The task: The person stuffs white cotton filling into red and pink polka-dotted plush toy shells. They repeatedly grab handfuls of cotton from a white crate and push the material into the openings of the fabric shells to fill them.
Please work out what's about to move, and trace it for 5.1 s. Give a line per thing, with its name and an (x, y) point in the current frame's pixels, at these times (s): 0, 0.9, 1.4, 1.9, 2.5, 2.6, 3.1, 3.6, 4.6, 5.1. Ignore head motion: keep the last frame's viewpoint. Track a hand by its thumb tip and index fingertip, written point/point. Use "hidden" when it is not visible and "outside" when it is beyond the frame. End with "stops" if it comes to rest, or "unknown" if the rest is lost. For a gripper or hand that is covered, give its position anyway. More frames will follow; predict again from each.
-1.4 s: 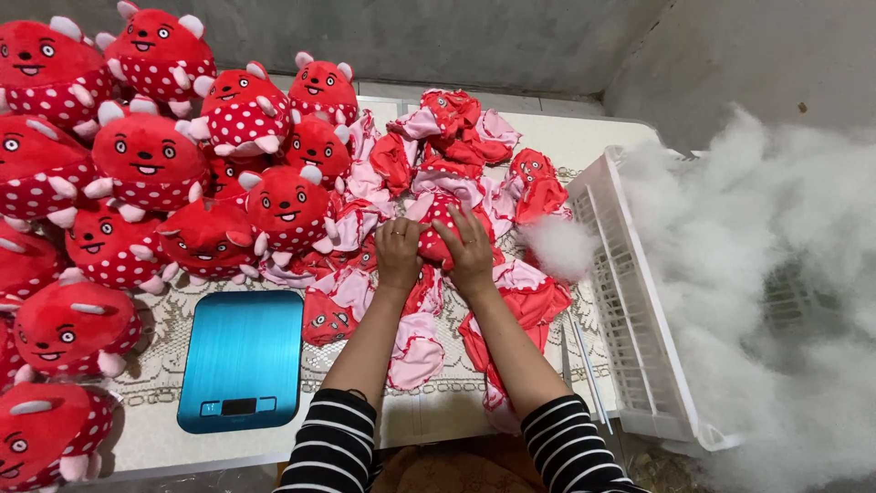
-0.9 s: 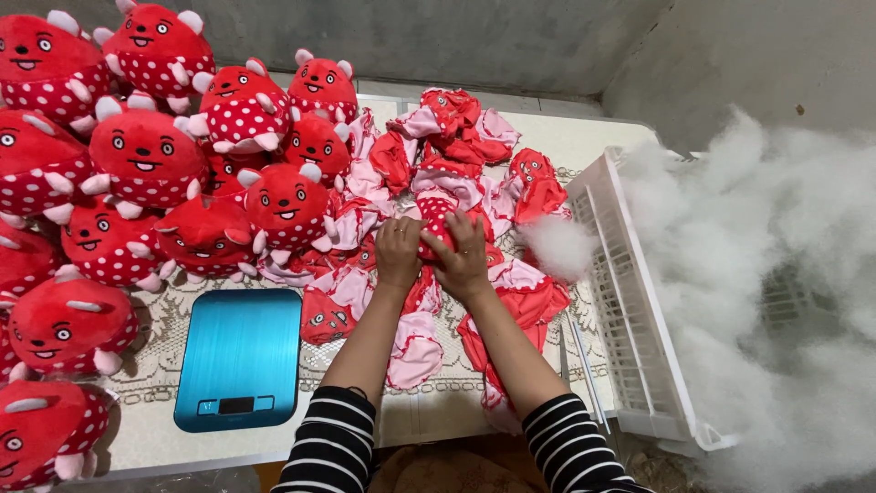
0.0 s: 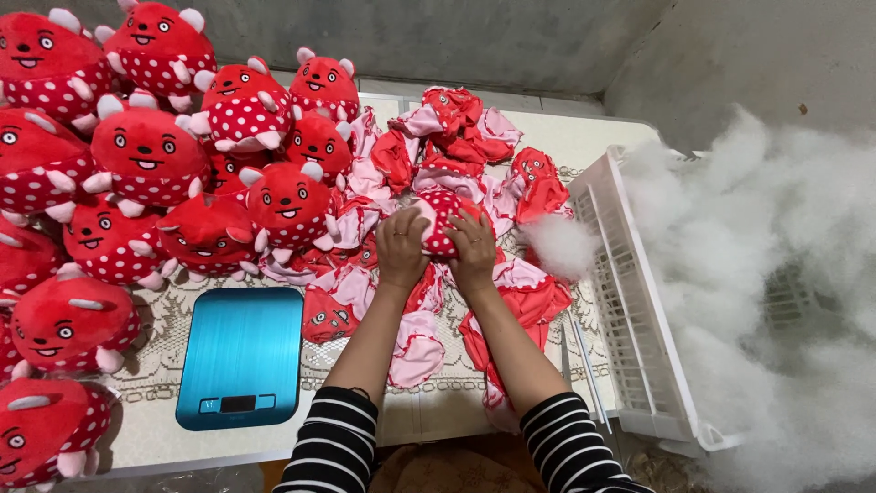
left hand: (420, 232)/(427, 222) (437, 231)/(433, 214) (429, 225)/(427, 218) (426, 224)/(422, 200) (422, 228)/(429, 220) (424, 229)/(436, 215) (416, 234)/(432, 217) (425, 227)/(430, 203) stops
right hand: (446, 234)/(443, 230) (437, 245)/(445, 222) (422, 252)/(427, 228) (448, 260)/(452, 223) (439, 241)/(436, 226) (437, 246)/(445, 228) (443, 240)/(447, 230) (438, 240)/(442, 234) (429, 246)/(436, 225) (453, 238)/(442, 222)

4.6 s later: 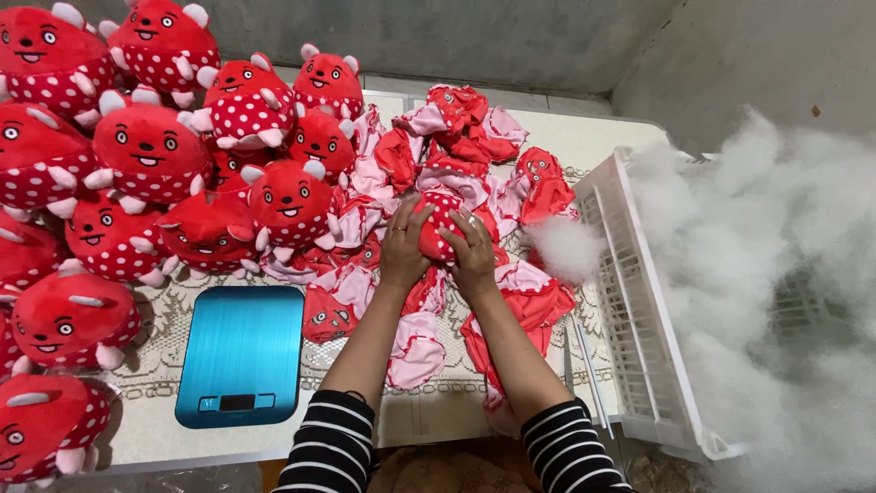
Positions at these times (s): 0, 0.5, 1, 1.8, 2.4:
right hand: (431, 247)/(439, 226) (456, 239)/(445, 223) (443, 236)/(444, 215) (443, 240)/(438, 220) (445, 234)/(453, 205)

